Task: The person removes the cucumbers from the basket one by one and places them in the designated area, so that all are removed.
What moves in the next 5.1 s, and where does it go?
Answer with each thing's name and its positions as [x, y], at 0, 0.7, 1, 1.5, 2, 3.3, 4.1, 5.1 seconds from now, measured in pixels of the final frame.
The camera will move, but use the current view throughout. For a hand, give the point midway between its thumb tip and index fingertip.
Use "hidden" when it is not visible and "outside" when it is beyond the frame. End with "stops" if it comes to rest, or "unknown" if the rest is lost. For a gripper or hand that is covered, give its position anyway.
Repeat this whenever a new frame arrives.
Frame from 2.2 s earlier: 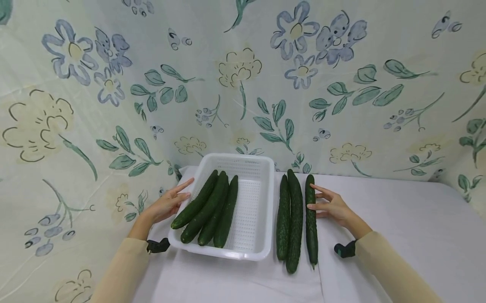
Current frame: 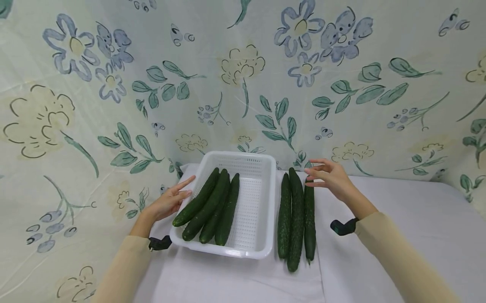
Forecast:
right hand: [312, 165] [272, 154] [259, 155] [246, 161] [239, 173] [234, 186] [233, 192] [234, 190]

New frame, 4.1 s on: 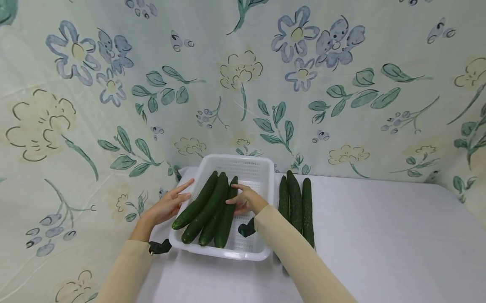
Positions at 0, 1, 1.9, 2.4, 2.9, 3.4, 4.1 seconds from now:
tapered dark green cucumber: [228, 213] [228, 212] [227, 211] [231, 208] [238, 203] [250, 200] [269, 203]
right hand: [232, 195] [232, 193] [232, 189] [237, 184] [243, 176] [256, 172] [274, 174]

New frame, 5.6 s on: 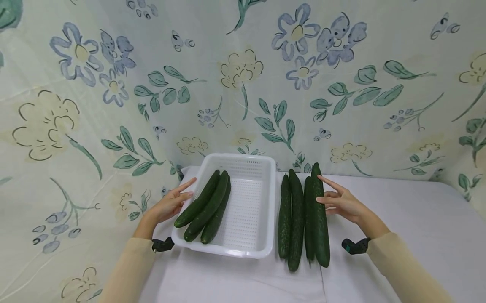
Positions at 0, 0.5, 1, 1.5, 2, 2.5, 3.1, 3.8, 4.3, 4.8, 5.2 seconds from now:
right hand: [323, 188] [327, 193] [326, 195] [325, 195] [324, 196] [325, 197] [331, 193] [316, 170] [289, 162] [267, 164] [252, 167]

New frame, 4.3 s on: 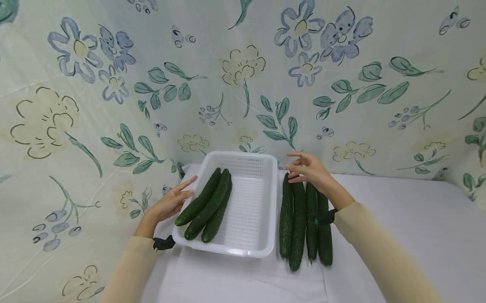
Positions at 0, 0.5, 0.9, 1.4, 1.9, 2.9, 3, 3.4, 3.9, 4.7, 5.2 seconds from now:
right hand: [291, 160] [269, 162] [253, 165] [240, 167] [229, 174] [220, 184] [220, 184] [220, 185] [222, 184] [223, 180] [224, 178]

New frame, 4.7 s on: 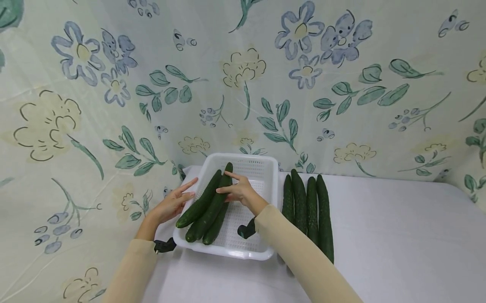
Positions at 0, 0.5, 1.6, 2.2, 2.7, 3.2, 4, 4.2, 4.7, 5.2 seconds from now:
long dark green cucumber: [217, 202] [217, 201] [226, 200] [239, 199] [254, 206] [276, 213] [306, 218] [314, 218] [334, 216] [340, 217]
right hand: [224, 182] [224, 180] [235, 173] [246, 173] [260, 176] [279, 182] [307, 186] [315, 186] [334, 187] [341, 190]

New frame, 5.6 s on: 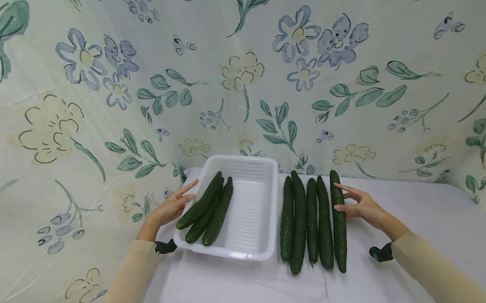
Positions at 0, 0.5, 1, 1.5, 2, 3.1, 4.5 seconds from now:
right hand: [341, 195] [340, 198] [340, 199] [340, 199] [342, 199] [322, 170] [245, 161]

